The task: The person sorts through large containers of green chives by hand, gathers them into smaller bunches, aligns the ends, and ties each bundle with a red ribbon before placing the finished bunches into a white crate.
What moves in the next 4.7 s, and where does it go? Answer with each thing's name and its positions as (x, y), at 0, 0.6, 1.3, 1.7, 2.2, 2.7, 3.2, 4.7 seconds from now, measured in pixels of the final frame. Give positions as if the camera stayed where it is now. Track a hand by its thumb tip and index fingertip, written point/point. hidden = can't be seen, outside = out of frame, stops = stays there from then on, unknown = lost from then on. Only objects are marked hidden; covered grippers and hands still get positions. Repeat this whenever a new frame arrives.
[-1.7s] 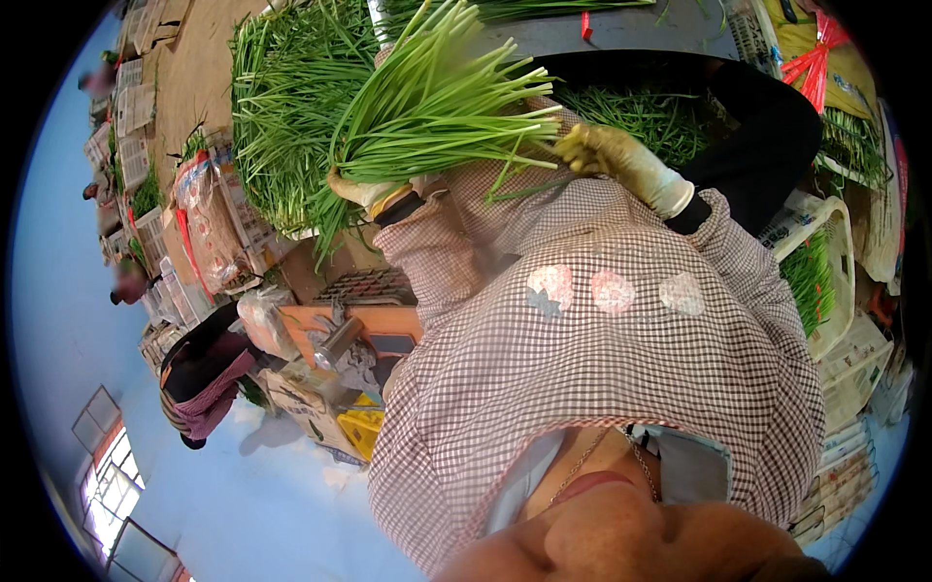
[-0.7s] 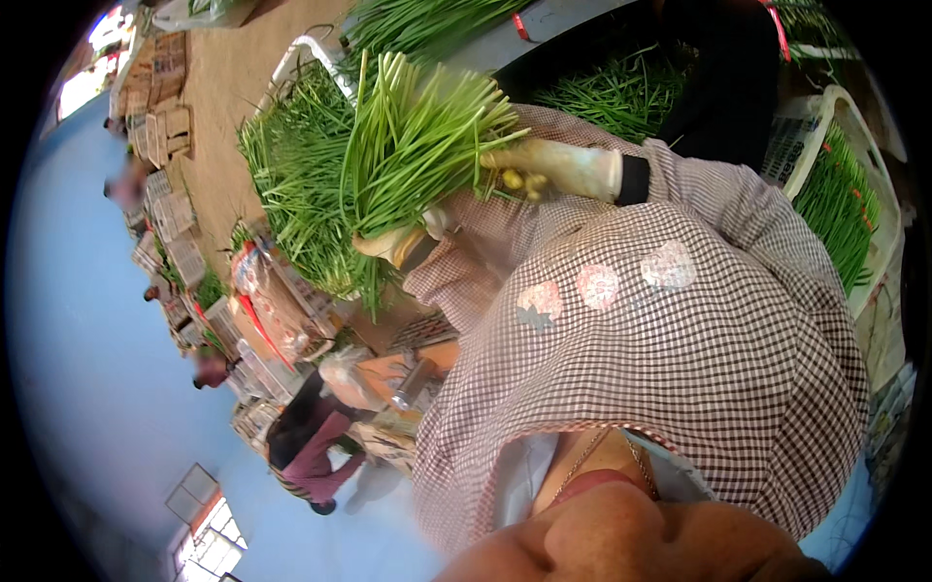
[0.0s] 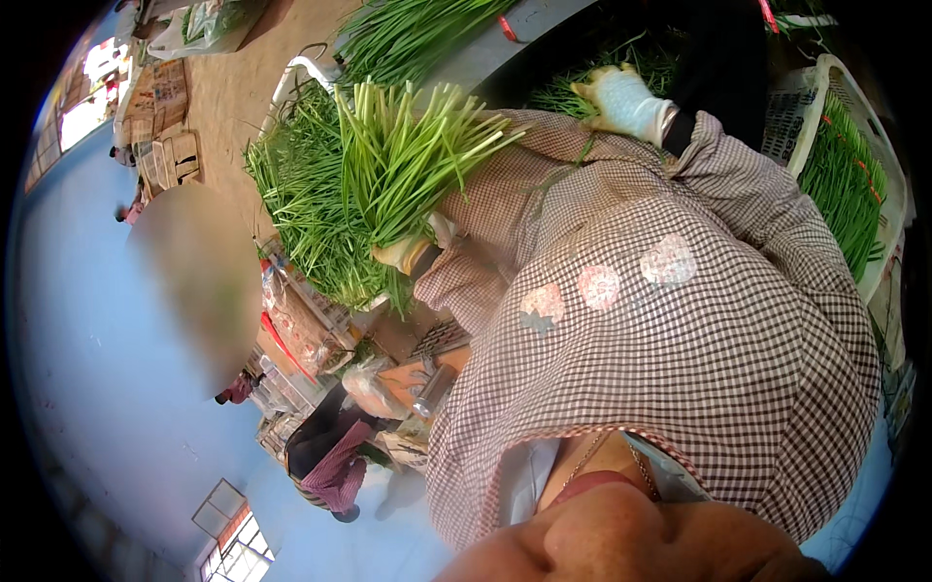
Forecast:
bunch of green chives: (408, 167) (409, 178) (412, 173) (411, 178) (415, 176) (419, 171) (423, 168) (431, 172)
left hand: (359, 243)/(361, 216) (364, 240)/(365, 215) (368, 236)/(367, 212) (370, 231)/(367, 209) (391, 222)/(380, 203) (367, 236)/(369, 211) stops
right hand: (574, 121)/(572, 92) (594, 84)/(592, 63) (554, 100)/(557, 78) (521, 69)/(509, 75) (493, 75)/(488, 72) (464, 141)/(472, 151) (508, 144)/(511, 139) (464, 148)/(450, 137)

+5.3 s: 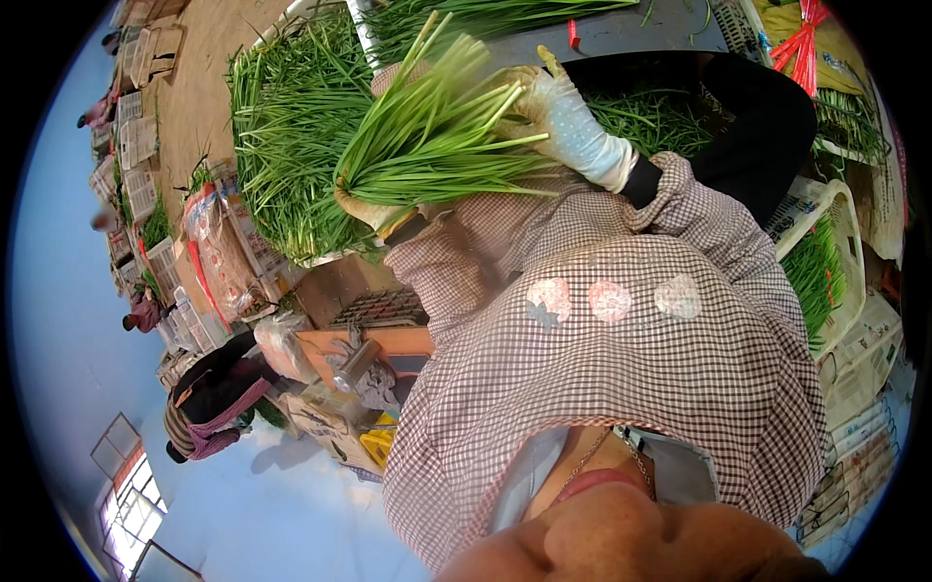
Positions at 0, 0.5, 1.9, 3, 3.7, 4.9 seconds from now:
bunch of green chives: (430, 138) (435, 139) (422, 159) (410, 157) (414, 95) outside
left hand: (337, 181)/(341, 173) (340, 183)/(348, 167) (305, 204)/(289, 185) (310, 184)/(291, 160) (287, 76)/(274, 25) (376, 51)/(409, 41)
right hand: (495, 129)/(486, 100) (541, 85)/(545, 83) (549, 93)/(552, 85) (519, 90)/(511, 77) (536, 124)/(489, 93) (503, 28)/(503, 14)

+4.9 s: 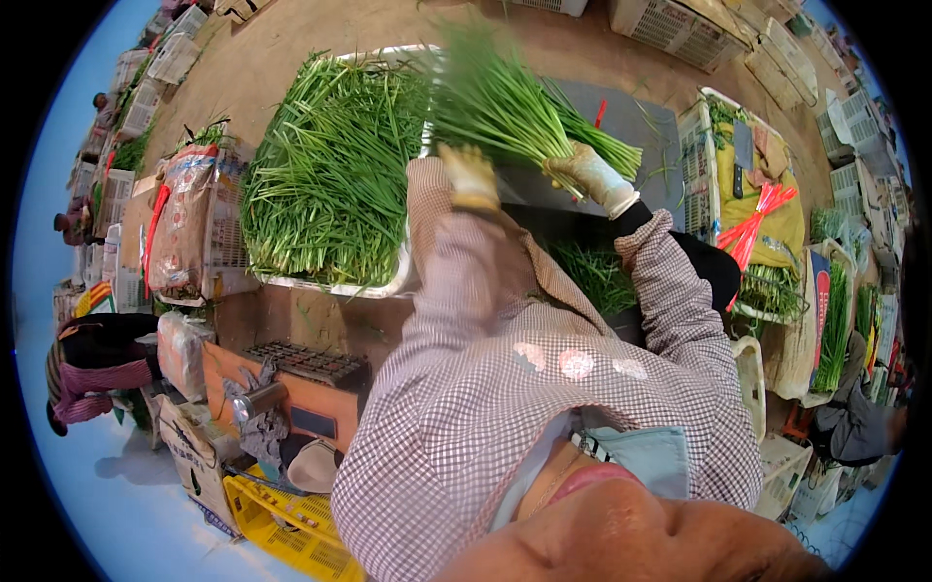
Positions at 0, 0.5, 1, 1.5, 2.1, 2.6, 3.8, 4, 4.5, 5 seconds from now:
bunch of green chives: (502, 109) (490, 140) (615, 103) (733, 170) (572, 106) (544, 114) (485, 122) (485, 124) (483, 129) (537, 124)
left hand: (444, 132)/(460, 139) (538, 180)/(547, 177) (617, 209)/(601, 179) (676, 210)/(679, 158) (614, 128)/(624, 121) (570, 130)/(579, 115) (503, 126)/(513, 104) (507, 130)/(513, 107) (508, 136)/(506, 113) (469, 103)/(489, 93)
right hand: (543, 166)/(544, 155) (533, 219)/(551, 167) (596, 164)/(617, 138) (679, 182)/(691, 172) (610, 194)/(646, 135) (615, 177)/(623, 161) (560, 196)/(569, 182) (561, 192)/(568, 180) (551, 181)/(569, 123) (613, 167)/(600, 120)

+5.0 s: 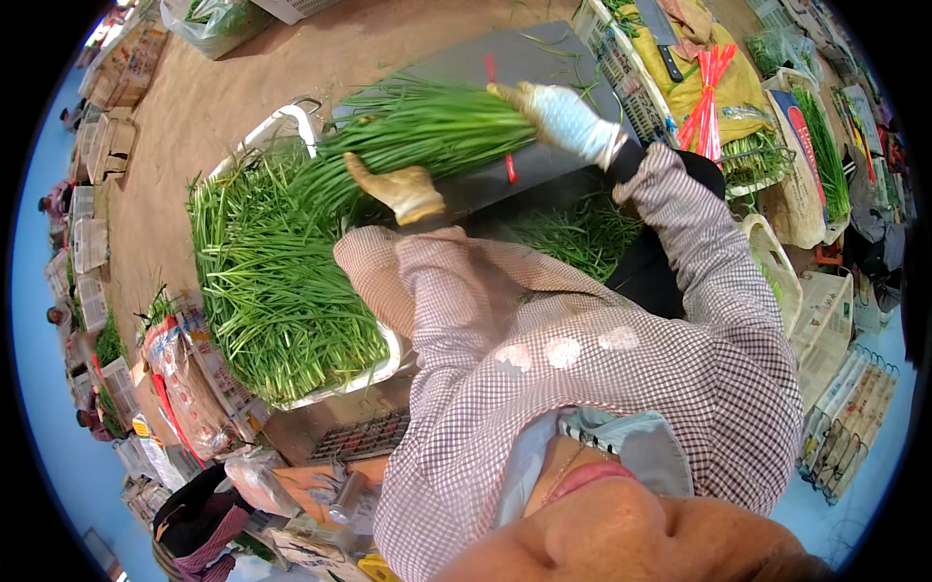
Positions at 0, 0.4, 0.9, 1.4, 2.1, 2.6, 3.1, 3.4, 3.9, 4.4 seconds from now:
bunch of green chives: (430, 131) (436, 126) (437, 128) (424, 132) (416, 138) (425, 136) (423, 137) (422, 143) (419, 143) (418, 159)
red ribbon: (510, 166) (510, 166) (510, 166) (510, 166) (510, 166) (510, 166) (509, 127) (489, 93) (509, 123) (506, 119)
left hand: (349, 156)/(362, 129) (316, 137)/(285, 156) (508, 136)/(492, 88) (505, 145)/(489, 88) (508, 149)/(486, 93) (504, 147)/(489, 106) (504, 150)/(492, 106) (506, 149)/(493, 113) (509, 142)/(494, 106) (518, 148)/(501, 120)
right hand: (533, 125)/(492, 87) (539, 101)/(504, 79) (521, 68)/(528, 45) (499, 130)/(498, 92) (525, 138)/(493, 98) (540, 155)/(535, 141) (512, 118)/(515, 115) (480, 78)/(485, 73) (523, 121)/(520, 100) (507, 131)/(506, 118)

